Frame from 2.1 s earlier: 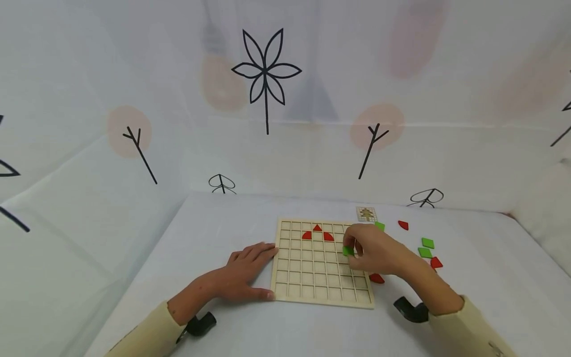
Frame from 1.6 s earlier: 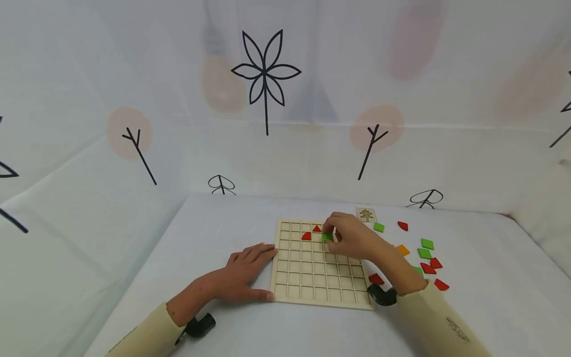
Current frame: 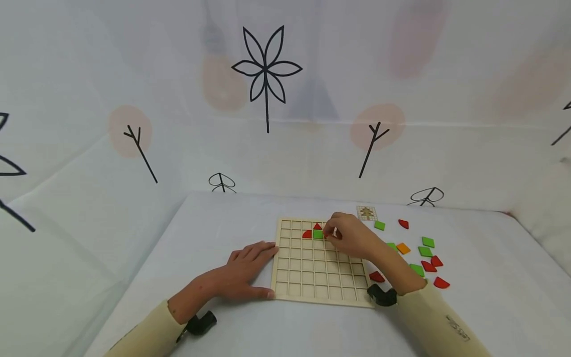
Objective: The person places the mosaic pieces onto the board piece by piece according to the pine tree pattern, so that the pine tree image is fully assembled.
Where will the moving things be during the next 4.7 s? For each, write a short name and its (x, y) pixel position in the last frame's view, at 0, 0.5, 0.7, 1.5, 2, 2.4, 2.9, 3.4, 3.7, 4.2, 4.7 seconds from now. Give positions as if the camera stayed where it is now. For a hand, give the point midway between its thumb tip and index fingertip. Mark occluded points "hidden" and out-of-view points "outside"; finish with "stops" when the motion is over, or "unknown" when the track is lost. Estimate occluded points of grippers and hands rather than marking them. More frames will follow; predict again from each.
red quarter-circle tile: (377, 277) (377, 277) (377, 277) (378, 279) (377, 281) (376, 283) (381, 284) (382, 287) (384, 288) (389, 280) (379, 270)
right hand: (334, 239) (355, 250) (367, 257) (386, 281) (384, 284) (387, 288) (385, 292) (390, 293) (390, 293) (392, 287) (385, 274)

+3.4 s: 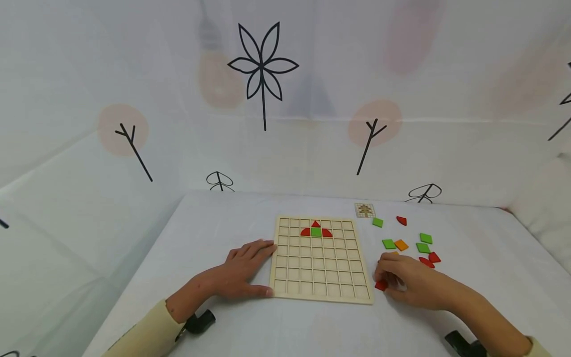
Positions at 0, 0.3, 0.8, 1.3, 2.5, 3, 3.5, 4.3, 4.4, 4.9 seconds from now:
red quarter-circle tile: (381, 285) (382, 286) (387, 278) (377, 268) (343, 241) stops
right hand: (388, 290) (389, 290) (391, 285) (383, 271) (351, 240) (349, 237) (346, 240) (353, 241) (358, 241) (381, 251)

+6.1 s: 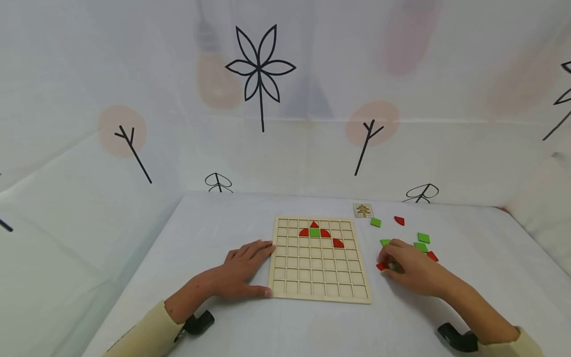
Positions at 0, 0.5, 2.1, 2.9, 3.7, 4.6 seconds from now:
red quarter-circle tile: (381, 266) (382, 267) (383, 268) (382, 263) (344, 251) (298, 235)
right hand: (389, 272) (389, 272) (390, 274) (385, 268) (353, 250) (308, 234)

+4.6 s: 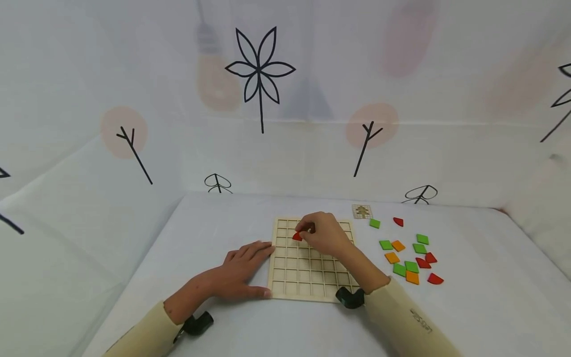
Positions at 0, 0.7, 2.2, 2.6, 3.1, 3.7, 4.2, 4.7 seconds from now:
right hand: (307, 235) (300, 240) (328, 244) (352, 248) (375, 250) (392, 245) stops

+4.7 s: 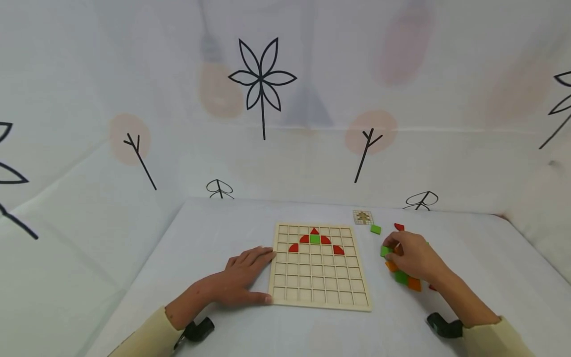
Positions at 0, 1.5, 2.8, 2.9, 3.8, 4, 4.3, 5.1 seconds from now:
green square tile: (385, 252) (346, 243) (307, 244) (305, 245) stops
right hand: (393, 254) (353, 242) (315, 242) (314, 242) (313, 246) (313, 247) (320, 248) (363, 254)

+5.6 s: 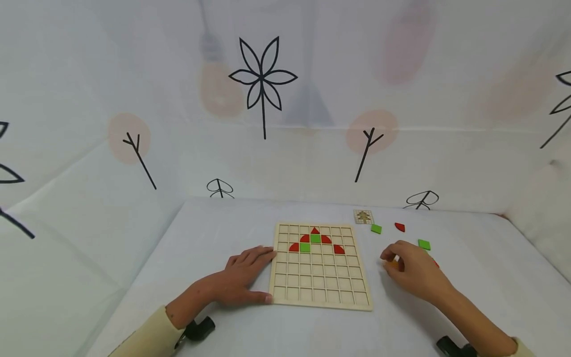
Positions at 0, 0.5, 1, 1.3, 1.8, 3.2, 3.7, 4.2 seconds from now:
green square tile: (402, 277) (402, 277) (402, 277) (397, 275) (380, 270) (338, 245) (328, 247) (328, 249)
right hand: (391, 265) (409, 280) (408, 280) (405, 278) (389, 272) (346, 245) (336, 244) (336, 246)

